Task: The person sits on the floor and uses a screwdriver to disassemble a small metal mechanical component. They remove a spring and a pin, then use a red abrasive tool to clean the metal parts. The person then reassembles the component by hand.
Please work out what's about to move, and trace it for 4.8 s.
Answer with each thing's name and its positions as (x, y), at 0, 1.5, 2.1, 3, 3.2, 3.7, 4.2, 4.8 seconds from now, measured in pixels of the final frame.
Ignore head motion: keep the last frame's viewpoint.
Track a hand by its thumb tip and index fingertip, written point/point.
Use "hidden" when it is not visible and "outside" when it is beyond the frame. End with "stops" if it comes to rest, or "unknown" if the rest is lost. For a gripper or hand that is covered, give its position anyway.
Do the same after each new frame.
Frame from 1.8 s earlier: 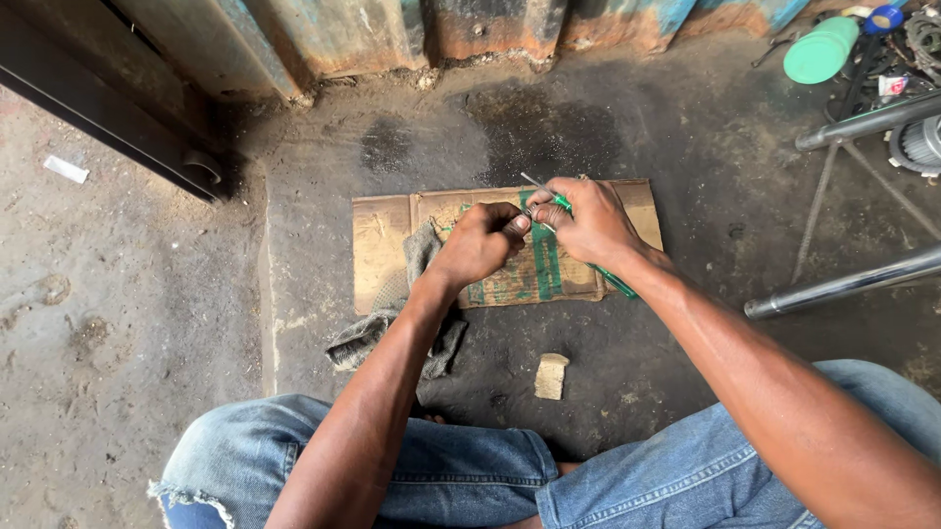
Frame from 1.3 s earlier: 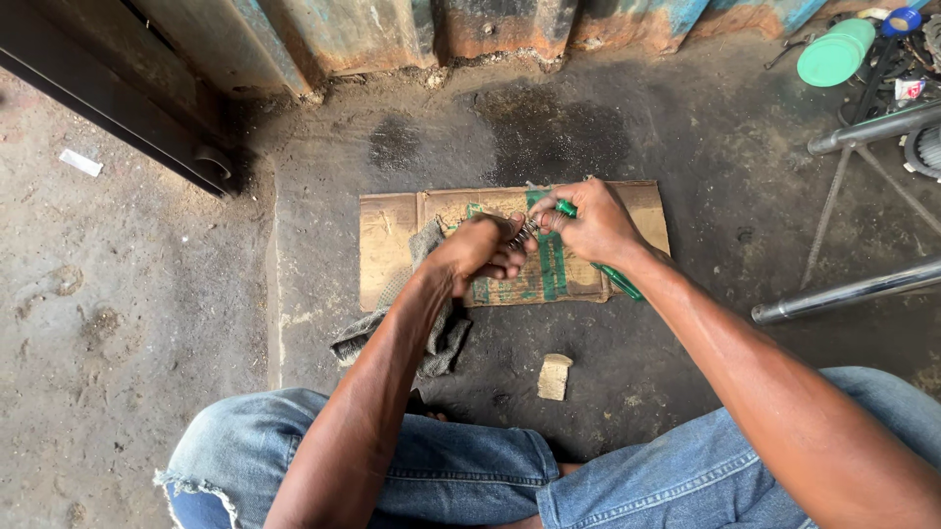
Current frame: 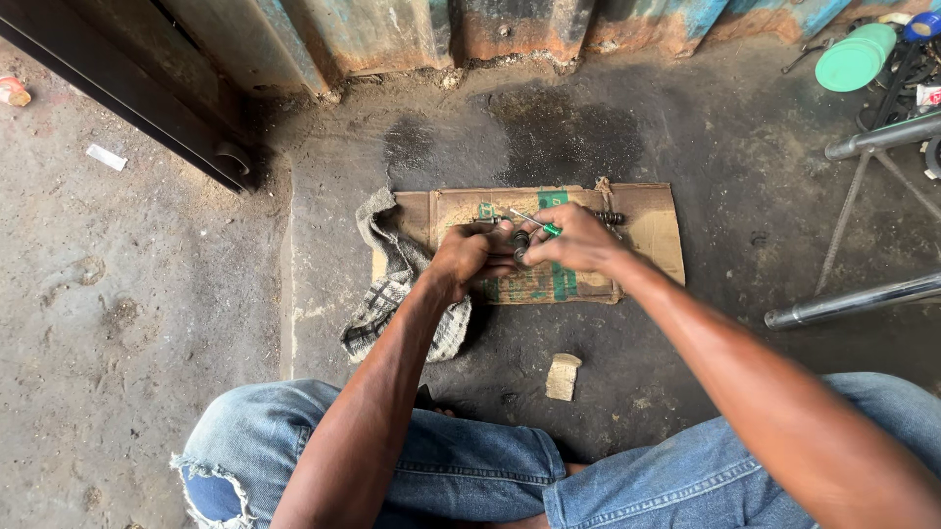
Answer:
small green-handled screwdriver: (540, 223) (565, 223) (589, 182) (571, 227) stops
shiny metal piston pin: (519, 244) (542, 234) (518, 220) (538, 222) stops
left hand: (508, 228)/(514, 240) (531, 223)/(535, 231) (509, 216)/(518, 206) (522, 219)/(527, 219) stops
right hand: (527, 262)/(522, 231) (560, 233)/(557, 215) (601, 235)/(591, 206) (542, 234)/(569, 221) stops

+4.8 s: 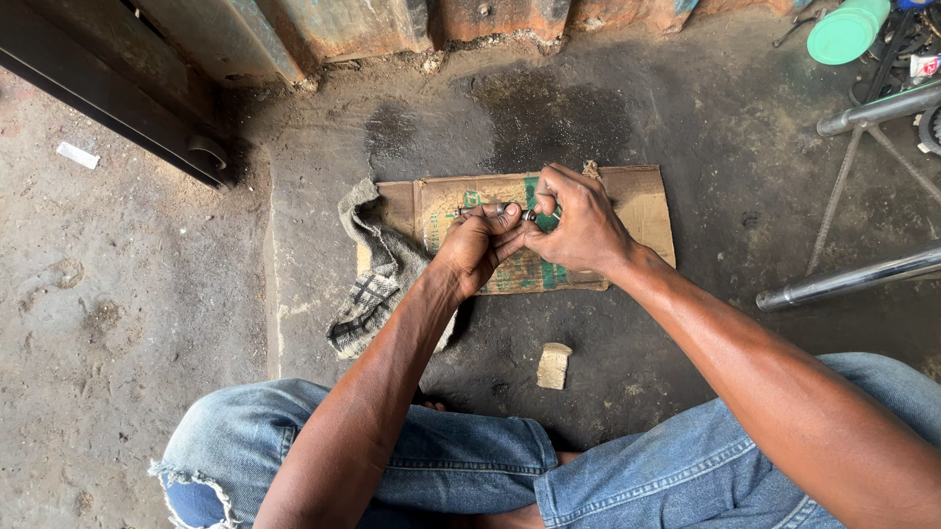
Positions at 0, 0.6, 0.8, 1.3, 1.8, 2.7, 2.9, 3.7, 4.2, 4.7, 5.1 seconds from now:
small green-handled screwdriver: (556, 213) (543, 208) (540, 207) (531, 203) (518, 201) (533, 235) (538, 247) hidden hidden hidden hidden
shiny metal piston pin: (523, 215) (503, 210) (503, 212) (509, 216) (501, 218) (524, 235) (527, 248) (519, 252) (521, 230) (519, 228) (505, 226)
left hand: (510, 207)/(512, 211) (493, 204)/(509, 198) (497, 207)/(511, 194) (494, 198)/(519, 200) (488, 203)/(512, 204) (519, 230)/(525, 243) (524, 234)/(533, 254) (528, 220)/(519, 257) (518, 192)/(533, 230) (507, 195)/(519, 216) (489, 193)/(506, 238)
right hand: (527, 225)/(552, 211) (587, 223)/(591, 201) (589, 222)/(603, 204) (549, 212)/(534, 200) (544, 211)/(523, 201) (564, 234)/(544, 236) (557, 242)/(546, 243) (535, 249)/(550, 242) (533, 217)/(535, 223) (527, 204)/(535, 220) (534, 189)/(541, 206)

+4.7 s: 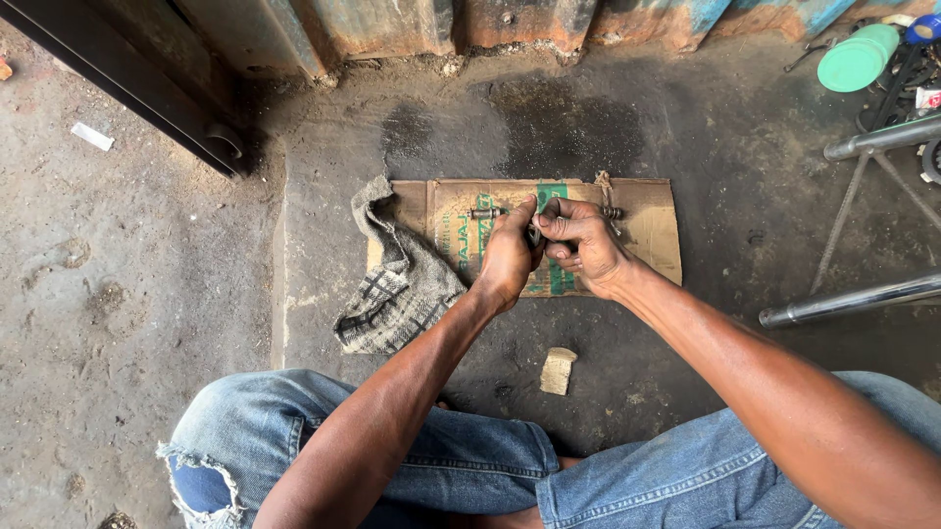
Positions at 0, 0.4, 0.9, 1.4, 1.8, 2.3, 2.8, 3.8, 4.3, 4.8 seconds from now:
shiny metal piston pin: (532, 232) (520, 230) (501, 231) (460, 197) (492, 214) (520, 235) (517, 187) (534, 198) (514, 221) (529, 198)
red sandpaper piece with tan backing: (557, 370) (557, 370) (557, 370) (557, 370) (557, 370) (557, 370) (556, 332) (570, 187) (568, 194) (585, 171)
small black rubber seal ring: hidden (542, 206) (565, 199) (585, 192) (585, 192) (585, 192) (585, 192) hidden hidden hidden
left hand: (522, 200)/(532, 221) (505, 197)/(520, 241) (506, 206)/(517, 209) (460, 222)/(457, 199) (510, 235)/(498, 226) (536, 254)/(520, 230) (518, 201)/(519, 203) (542, 197)/(548, 199) (516, 201)/(529, 188) (516, 190)/(525, 176)
right hand: (544, 209)/(550, 225) (551, 195)/(556, 212) (572, 216)/(599, 221) (584, 228)/(595, 225) (596, 231)/(595, 220) (615, 237)/(609, 221) (564, 320)/(561, 309) (576, 191)/(568, 182) (572, 194)/(565, 175) (592, 172)/(582, 146)

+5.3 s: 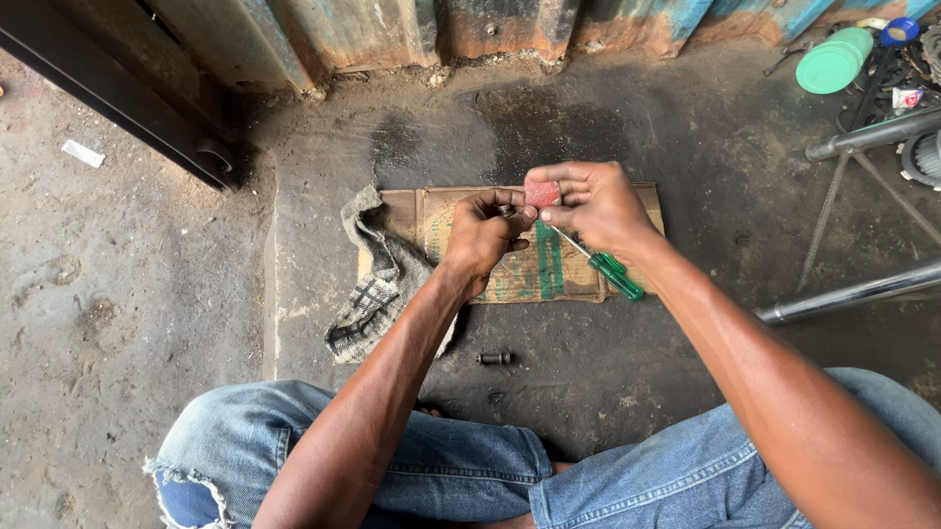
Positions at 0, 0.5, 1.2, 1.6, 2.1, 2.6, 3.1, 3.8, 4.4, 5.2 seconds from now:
shiny metal piston pin: (507, 213) (502, 216) hidden hidden hidden hidden (509, 198) (505, 188) (512, 191) (524, 199)
red sandpaper piece with tan backing: (543, 194) (529, 191) (533, 195) (539, 203) (527, 193) (524, 197) (551, 174) (518, 190) (525, 185) (537, 174)
left hand: (532, 206)/(532, 207) (518, 198)/(522, 205) (525, 203)/(525, 208) (534, 210)/(534, 195) (520, 200)/(521, 193) (522, 204)/(523, 207) (486, 185)/(509, 177) (496, 186)/(507, 175) (502, 198)/(508, 179) (503, 198)/(514, 181)
right hand: (540, 215)/(531, 176) (531, 212)/(520, 171) (541, 213)/(525, 184) (551, 219)/(553, 212) (525, 201)/(526, 189) (531, 198)/(530, 194) (557, 171)/(547, 165) (524, 210)/(523, 199) (523, 211)/(523, 205) (542, 177)/(541, 173)

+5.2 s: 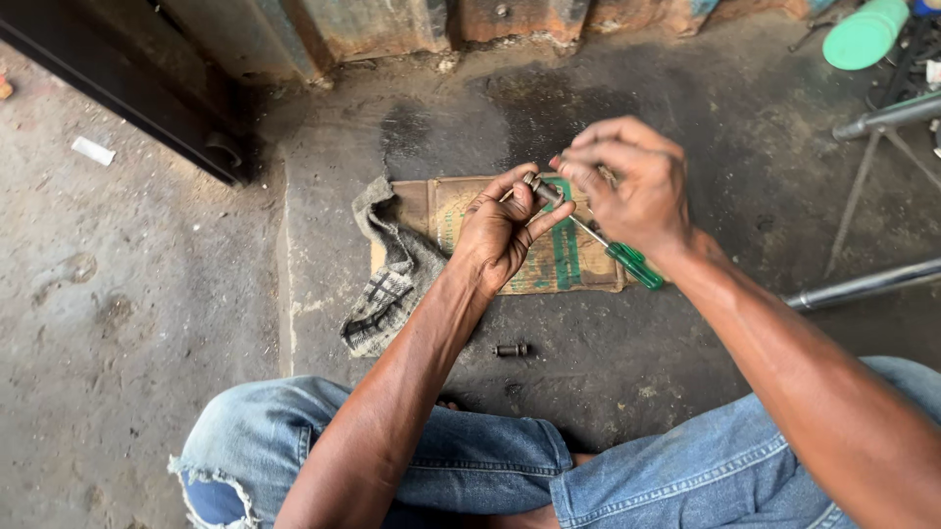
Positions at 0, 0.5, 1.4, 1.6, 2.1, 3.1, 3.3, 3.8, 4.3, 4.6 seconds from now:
red sandpaper piece with tan backing: (559, 162) (546, 175) (560, 167) (562, 164) (554, 189) (571, 150) (588, 158) (553, 176) (560, 170) (554, 189)
left hand: (521, 187)/(532, 169) (511, 169)/(533, 162) (517, 177)/(531, 171) (519, 177)/(532, 171) (529, 181)/(537, 162) (529, 186)/(534, 178) (519, 174)/(529, 165) (526, 183)/(537, 170) stops
right hand: (564, 165)/(563, 161) (546, 203)/(545, 182) (543, 205)/(551, 205) (546, 202)/(553, 202) (543, 217)/(547, 205) (571, 169)/(577, 164) (589, 177)/(591, 163) (543, 204)/(547, 193) (543, 205)/(549, 198) (544, 219)/(551, 205)

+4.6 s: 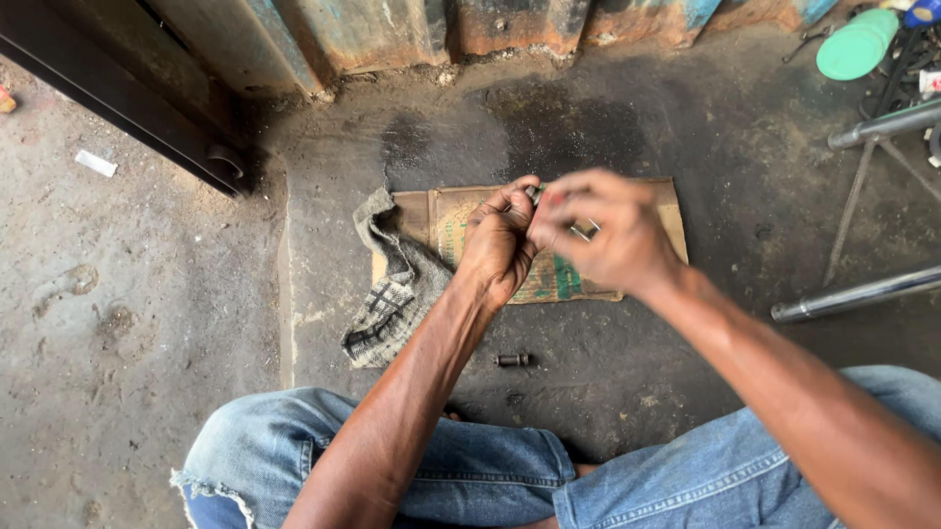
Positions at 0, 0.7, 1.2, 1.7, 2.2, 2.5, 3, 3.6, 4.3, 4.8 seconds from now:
red sandpaper piece with tan backing: (553, 200) (549, 208) (551, 203) (562, 182) (564, 193) (548, 212) (554, 193) (539, 211) (540, 203) (541, 204)
right hand: (543, 230)/(550, 216) (542, 227)/(547, 215) (539, 221)/(547, 220) (554, 207)/(559, 199) (557, 204)/(557, 189) (547, 235)/(542, 209) (550, 215)/(552, 202) (549, 229)/(549, 218) stops

